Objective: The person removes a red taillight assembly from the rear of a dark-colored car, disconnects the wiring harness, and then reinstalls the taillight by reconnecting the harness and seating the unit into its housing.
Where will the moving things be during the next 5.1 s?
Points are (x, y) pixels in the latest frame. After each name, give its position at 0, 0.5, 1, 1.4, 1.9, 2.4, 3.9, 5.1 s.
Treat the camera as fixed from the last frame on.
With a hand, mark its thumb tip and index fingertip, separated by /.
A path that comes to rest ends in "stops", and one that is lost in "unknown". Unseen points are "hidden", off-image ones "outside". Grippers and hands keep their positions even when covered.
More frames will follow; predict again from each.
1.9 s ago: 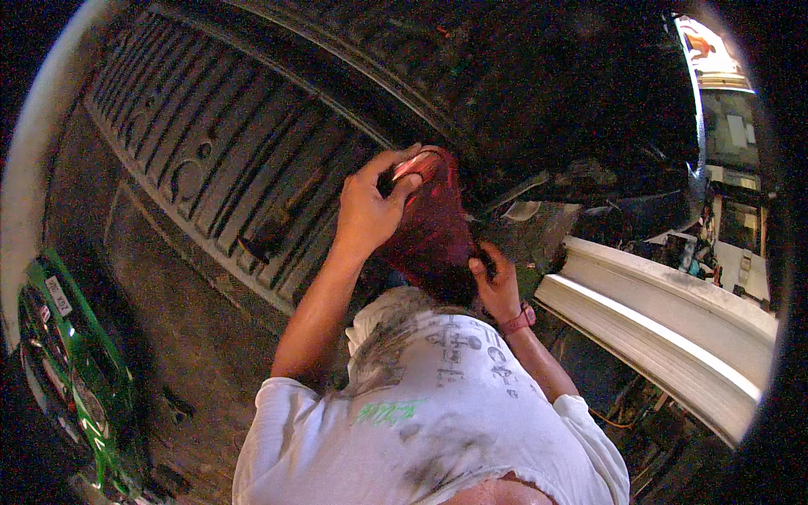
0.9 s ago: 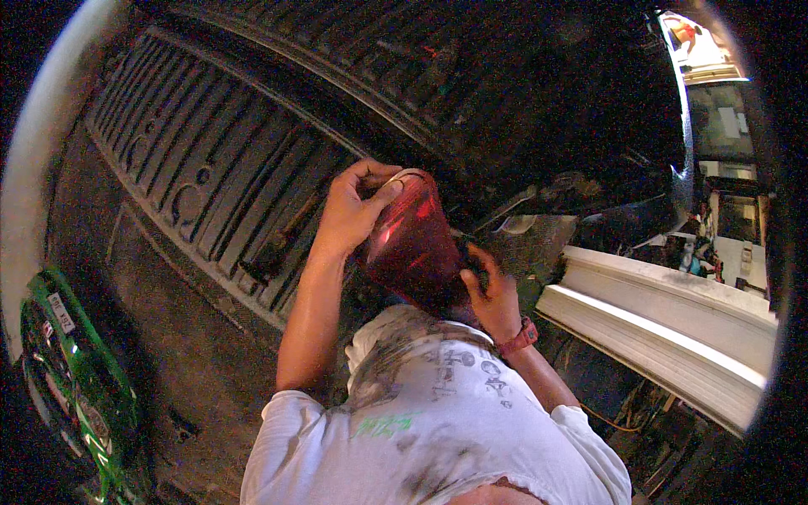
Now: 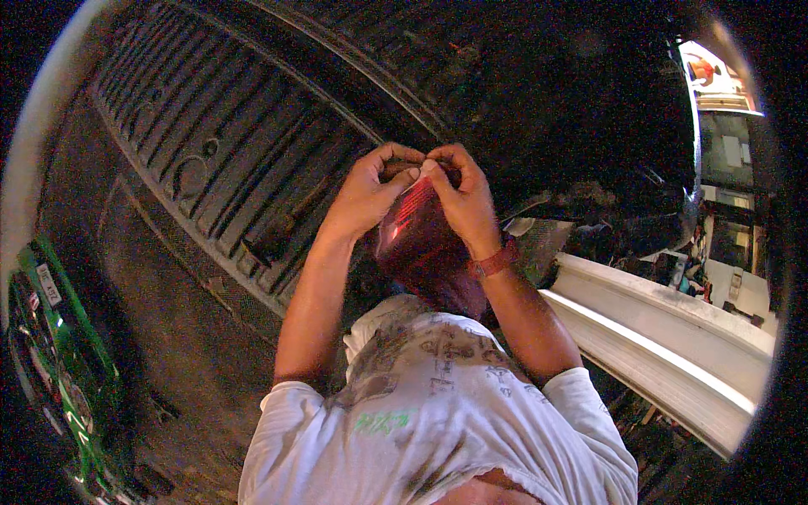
red taillight assembly: (425, 245) (434, 235) (448, 241) (449, 248) (451, 247) (451, 252) (425, 276) (420, 279)
left hand: (416, 173)/(421, 163) (425, 179)/(426, 159) (437, 177)/(434, 166) (439, 182)/(436, 176) (441, 182)/(438, 171) (432, 189)/(430, 178) (391, 227)/(382, 219) (390, 224)/(384, 210)
right hand: (433, 164)/(431, 162) (440, 154)/(442, 154) (457, 153)/(458, 146) (458, 163)/(461, 155) (458, 159)/(461, 151) (449, 168)/(450, 160) (401, 213)/(401, 202) (399, 216)/(397, 203)

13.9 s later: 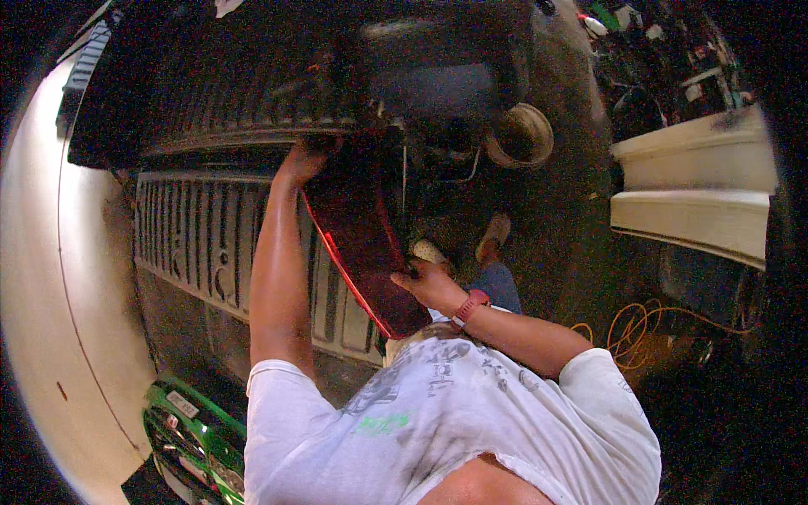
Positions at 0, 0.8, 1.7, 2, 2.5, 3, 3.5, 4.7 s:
red taillight assembly: (361, 237) (380, 274) (366, 289) (384, 330) (374, 309) (328, 283) (332, 264) (328, 251)
small red lens fragment: hidden hidden (394, 176) (368, 194) (294, 275) (252, 252) (260, 232) (287, 194)
left hand: (340, 143)/(339, 131) (356, 181)/(348, 168) (426, 184)/(420, 177) (363, 206)/(362, 189) (292, 286)/(287, 271) (253, 258)/(248, 252) (257, 238)/(250, 225) (288, 201)/(287, 189)
right hand: (392, 279)/(403, 271) (411, 316)/(421, 304) (399, 355)/(415, 338) (395, 370)/(406, 362) (399, 342)/(421, 341) (372, 322)/(393, 293) (378, 302)/(397, 275) (387, 285)/(403, 264)

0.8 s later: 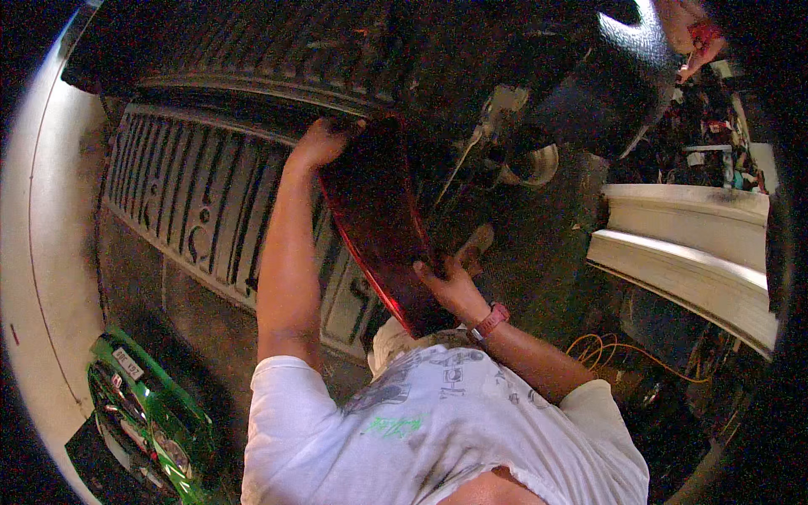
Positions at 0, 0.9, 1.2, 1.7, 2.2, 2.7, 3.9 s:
red taillight assembly: (381, 225) (362, 247) (380, 293) (370, 269) (321, 237) (327, 216) (326, 195)
small red lens fragment: hidden (397, 138) (375, 135) (289, 200) (243, 182) (254, 163) (290, 125)
left hand: (362, 125)/(354, 115) (429, 148)/(424, 142) (370, 146)/(369, 131) (285, 213)/(281, 197) (243, 188)/(238, 183) (250, 169)/(244, 155) (289, 132)/(289, 120)
right hand: (415, 270)/(424, 262) (395, 323)/(413, 306) (391, 339)/(402, 332) (396, 306)/(419, 308) (368, 280)/(393, 251) (376, 259)/(397, 232) (386, 240)/(404, 221)

